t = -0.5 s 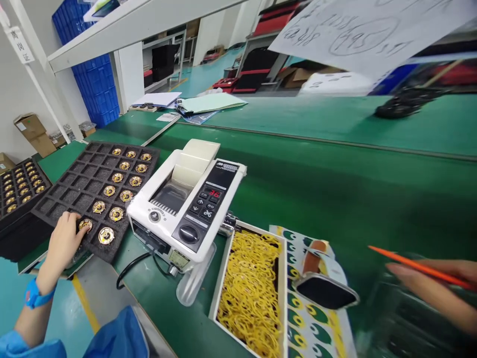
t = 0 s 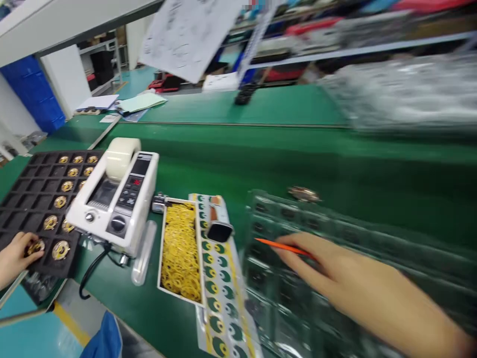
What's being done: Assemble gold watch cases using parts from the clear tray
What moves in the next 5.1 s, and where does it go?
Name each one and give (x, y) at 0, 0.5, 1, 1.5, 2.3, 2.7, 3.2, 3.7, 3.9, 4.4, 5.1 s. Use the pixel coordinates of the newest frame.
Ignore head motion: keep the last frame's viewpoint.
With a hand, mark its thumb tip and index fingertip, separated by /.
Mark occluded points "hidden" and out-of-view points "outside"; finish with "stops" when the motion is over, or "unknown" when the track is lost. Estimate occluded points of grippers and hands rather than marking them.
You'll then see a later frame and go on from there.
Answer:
orange plastic stick: (287, 249) (362, 272) (358, 320) (325, 320) (324, 337) (291, 352) (409, 341) (368, 356) (367, 345) (270, 292) (336, 343)
gold watch case: (35, 248) (192, 347) (224, 244) (227, 251) (235, 264) (228, 264) (225, 265) (215, 273) (225, 268) (228, 273) (214, 250)
left hand: (44, 245)/(41, 243) (178, 319)/(182, 343) (226, 248)/(218, 231) (218, 250)/(224, 241) (244, 276)/(228, 249) (229, 262)/(229, 252) (239, 281)/(236, 259) (232, 286)/(220, 272) (238, 280)/(229, 262) (225, 305)/(246, 266) (214, 275)/(221, 244)
right hand: (272, 246)/(281, 251) (317, 250)/(308, 288) (301, 290)/(269, 289) (278, 296)/(250, 290) (271, 294)/(252, 279) (265, 318)/(230, 290) (326, 293)/(299, 275) (315, 316)/(281, 289) (318, 301)/(280, 296) (247, 275)/(236, 276) (255, 297)/(264, 316)

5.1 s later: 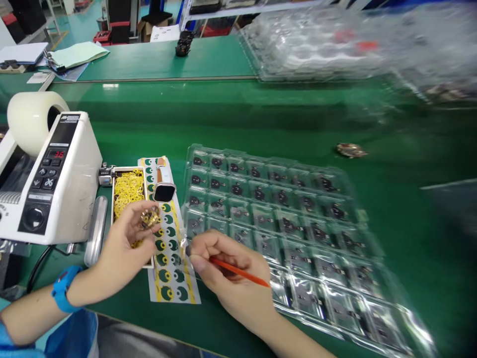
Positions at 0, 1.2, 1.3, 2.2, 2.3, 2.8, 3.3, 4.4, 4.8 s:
orange plastic stick: (237, 271) (188, 290) (193, 288) (171, 272) (175, 274) (355, 230) (342, 233) (208, 256) (193, 273)
gold watch case: (150, 218) (165, 230) (165, 232) (141, 206) (141, 205) (142, 217) (147, 221) (157, 223) (156, 223)
black round part with flex cable: hidden hidden hidden hidden hidden (289, 222) (289, 222) (164, 229) (160, 229)
left hand: (153, 240)/(156, 209) (156, 243)/(173, 220) (156, 245)/(175, 222) (138, 214)/(142, 192) (138, 214)/(141, 191) (141, 215)/(142, 202) (152, 218)/(153, 208) (171, 236)/(165, 248) (165, 235)/(170, 252)
right hand: (183, 251)/(190, 265) (171, 249)/(165, 254) (171, 248)/(166, 254) (156, 252)/(153, 258) (156, 253)/(157, 263) (329, 222)/(316, 225) (331, 238)/(319, 223) (179, 239)/(178, 237) (177, 242)/(167, 236)

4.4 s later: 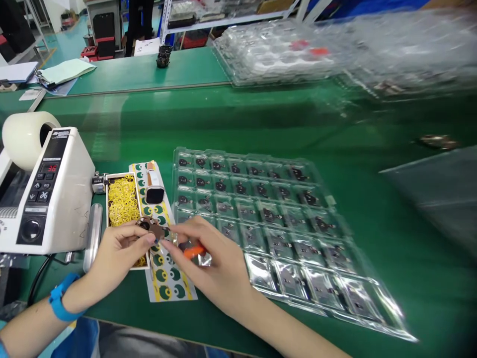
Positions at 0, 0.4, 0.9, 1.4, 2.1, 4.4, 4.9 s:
orange plastic stick: (194, 252) (182, 268) (180, 262) (163, 263) (203, 250) (208, 314) (211, 233)
gold watch case: (148, 226) (147, 225) (139, 217) (127, 211) (141, 217) (156, 227) (161, 231)
black round part with flex cable: (158, 232) (155, 232) (146, 228) (141, 214) (159, 231) (164, 266) (163, 233)
left hand: (161, 236)/(157, 248) (155, 236)/(162, 252) (147, 230)/(152, 245) (135, 220)/(138, 231) (154, 235)/(157, 236) (157, 240)/(159, 215) (161, 245)/(164, 218)
right hand: (168, 239)/(166, 237) (167, 242)/(157, 237) (168, 237)/(162, 244) (145, 251)/(154, 266) (165, 241)/(164, 241) (177, 279)/(167, 276) (172, 231)/(171, 238)

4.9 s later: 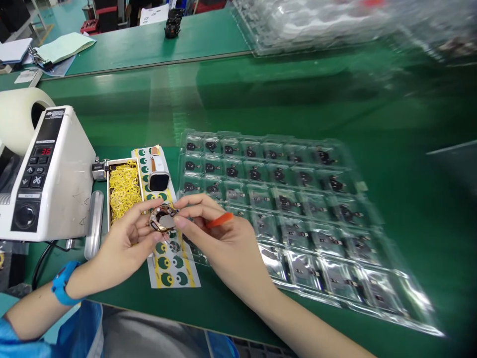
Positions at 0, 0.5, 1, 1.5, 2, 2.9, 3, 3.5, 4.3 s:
orange plastic stick: (219, 220) (213, 219) (201, 221) (188, 226) (178, 234) (200, 277) (192, 254) (186, 253) (202, 256)
gold watch case: (163, 218) (163, 219) (163, 220) (160, 220) (160, 218) (158, 224) (155, 223) (152, 224) (150, 230)
left hand: (163, 233)/(166, 204) (163, 235)/(168, 207) (166, 236)/(168, 209) (173, 232)/(164, 213) (164, 223)/(156, 214) (172, 230)/(154, 224) (175, 230)/(160, 222) (167, 234)/(162, 221) (160, 230)/(152, 227)
right hand: (175, 218)/(173, 225) (173, 218)/(173, 228) (173, 216)/(172, 226) (168, 217)/(169, 226) (163, 219)/(164, 211) (175, 237)/(161, 238) (176, 230)/(163, 229) (169, 229)/(159, 228) (173, 228)/(168, 237)

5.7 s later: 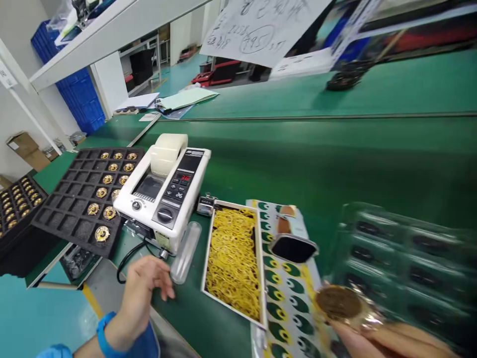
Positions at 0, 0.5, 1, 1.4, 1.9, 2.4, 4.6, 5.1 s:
orange plastic stick: hidden hidden (434, 333) (416, 333) (377, 342) (365, 338) hidden hidden
gold watch case: hidden hidden (264, 297) (247, 298) (252, 325) (259, 331) (447, 189) (447, 189)
piece of clear tape: hidden hidden hidden (265, 349) (311, 331) (305, 329) hidden hidden
left hand: (160, 258)/(173, 268) (164, 253)/(167, 268) (168, 241)/(168, 251) (235, 311)/(228, 332) (313, 329)/(292, 344) (298, 318)/(280, 336) (110, 156)/(109, 155) (94, 146)/(97, 145)

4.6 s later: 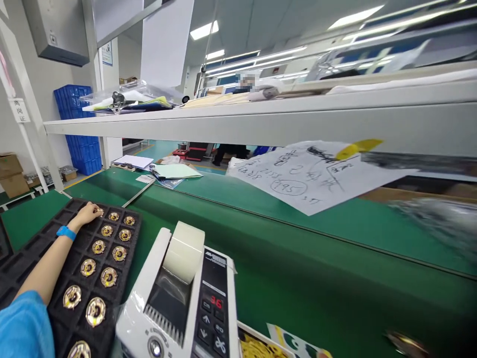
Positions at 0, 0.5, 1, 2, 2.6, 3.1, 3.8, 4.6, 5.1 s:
gold watch case: (98, 212) (96, 208) hidden hidden hidden hidden hidden outside (405, 344)

